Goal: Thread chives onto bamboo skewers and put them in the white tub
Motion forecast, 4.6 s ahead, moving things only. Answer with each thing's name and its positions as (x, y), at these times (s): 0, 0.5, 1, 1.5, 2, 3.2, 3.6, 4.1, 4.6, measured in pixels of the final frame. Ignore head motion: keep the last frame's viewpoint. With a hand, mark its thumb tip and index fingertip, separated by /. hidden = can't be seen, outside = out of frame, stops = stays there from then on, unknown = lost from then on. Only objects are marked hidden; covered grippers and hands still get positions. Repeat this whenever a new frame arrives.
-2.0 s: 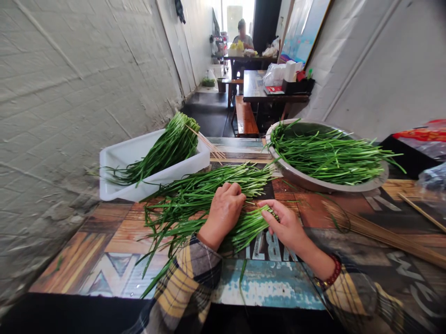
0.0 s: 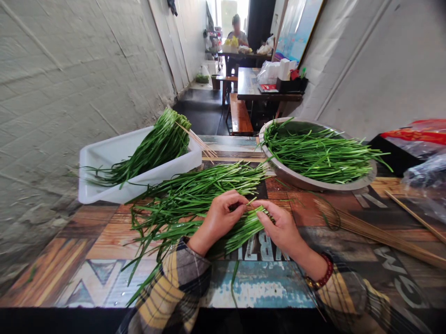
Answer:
single chive stalk: hidden hidden hidden hidden hidden (233, 200) (233, 197) (242, 207) (242, 209)
left hand: (247, 205)/(251, 208) (248, 207)/(252, 212) (230, 192)/(235, 192) (231, 200)/(231, 201) (231, 200)/(239, 196) (244, 204)/(246, 199) (239, 197)/(244, 200) (248, 207)/(251, 211) (249, 208)/(252, 213)
right hand: (258, 213)/(251, 206) (258, 212)/(254, 201) (257, 214)/(252, 208) (256, 215)/(252, 212) (257, 213)/(250, 207) (257, 214)/(250, 209) (257, 214)/(250, 209) (263, 207)/(258, 197) (271, 199)/(268, 204)

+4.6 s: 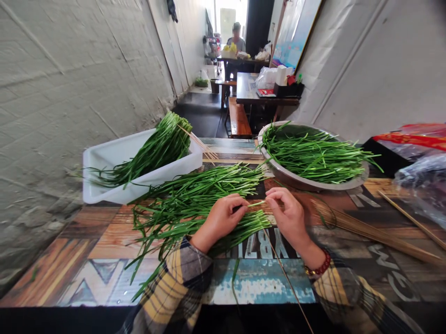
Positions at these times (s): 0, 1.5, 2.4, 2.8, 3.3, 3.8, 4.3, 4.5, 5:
single chive stalk: (242, 208) (237, 199) (236, 200) (235, 201) (236, 201) (238, 199) (242, 201) (244, 203) (243, 204)
left hand: (249, 207)/(251, 213) (241, 199)/(245, 202) (241, 200)/(244, 202) (241, 200)/(244, 202) (241, 199)/(244, 201) (241, 199)/(245, 201) (244, 201)/(251, 199) (247, 202)/(253, 202) (248, 203)/(254, 204)
right hand: (270, 198)/(267, 203) (276, 195)/(279, 183) (283, 191)/(282, 205) (280, 193)/(276, 188) (267, 205)/(263, 200) (259, 221)/(261, 214) (256, 212)/(251, 208) stops

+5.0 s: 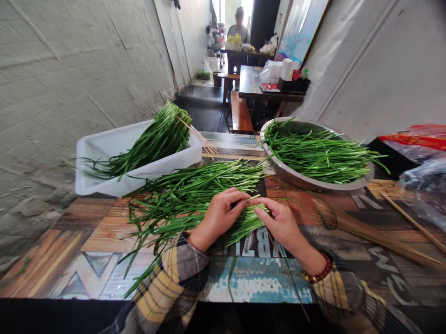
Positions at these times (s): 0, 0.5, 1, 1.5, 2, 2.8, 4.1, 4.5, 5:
left hand: (247, 201)/(254, 201) (246, 202)/(253, 203) (246, 204)/(251, 205) (249, 205)/(252, 208) (231, 188)/(237, 186) (234, 200)/(234, 205) (248, 204)/(249, 208) stops

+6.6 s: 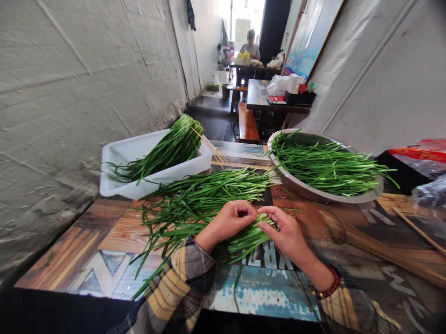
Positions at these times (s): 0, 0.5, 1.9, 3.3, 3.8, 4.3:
left hand: (259, 217)/(257, 222) (235, 194)/(238, 194) (239, 208)/(245, 207) (255, 209)/(256, 214) stops

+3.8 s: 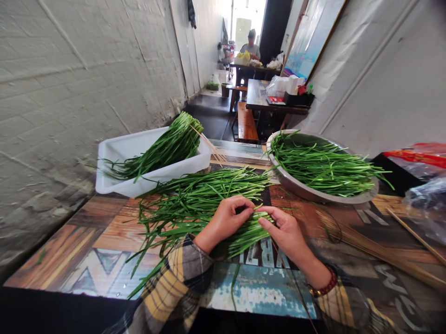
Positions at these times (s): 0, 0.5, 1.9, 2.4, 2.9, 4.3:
bamboo skewer threaded with chives: (246, 235) (248, 235) (249, 225) (247, 222) (243, 225) (242, 231)
left hand: (254, 209)/(257, 213) (254, 210)/(257, 215) (251, 209)/(252, 212) (250, 206)/(249, 208) (248, 207)/(246, 210) (232, 201)/(235, 195)
right hand: (260, 220)/(256, 213) (259, 220)/(256, 214) (272, 206)/(261, 202) (264, 205)/(255, 204) (257, 206)/(250, 202) (261, 210)/(257, 216)

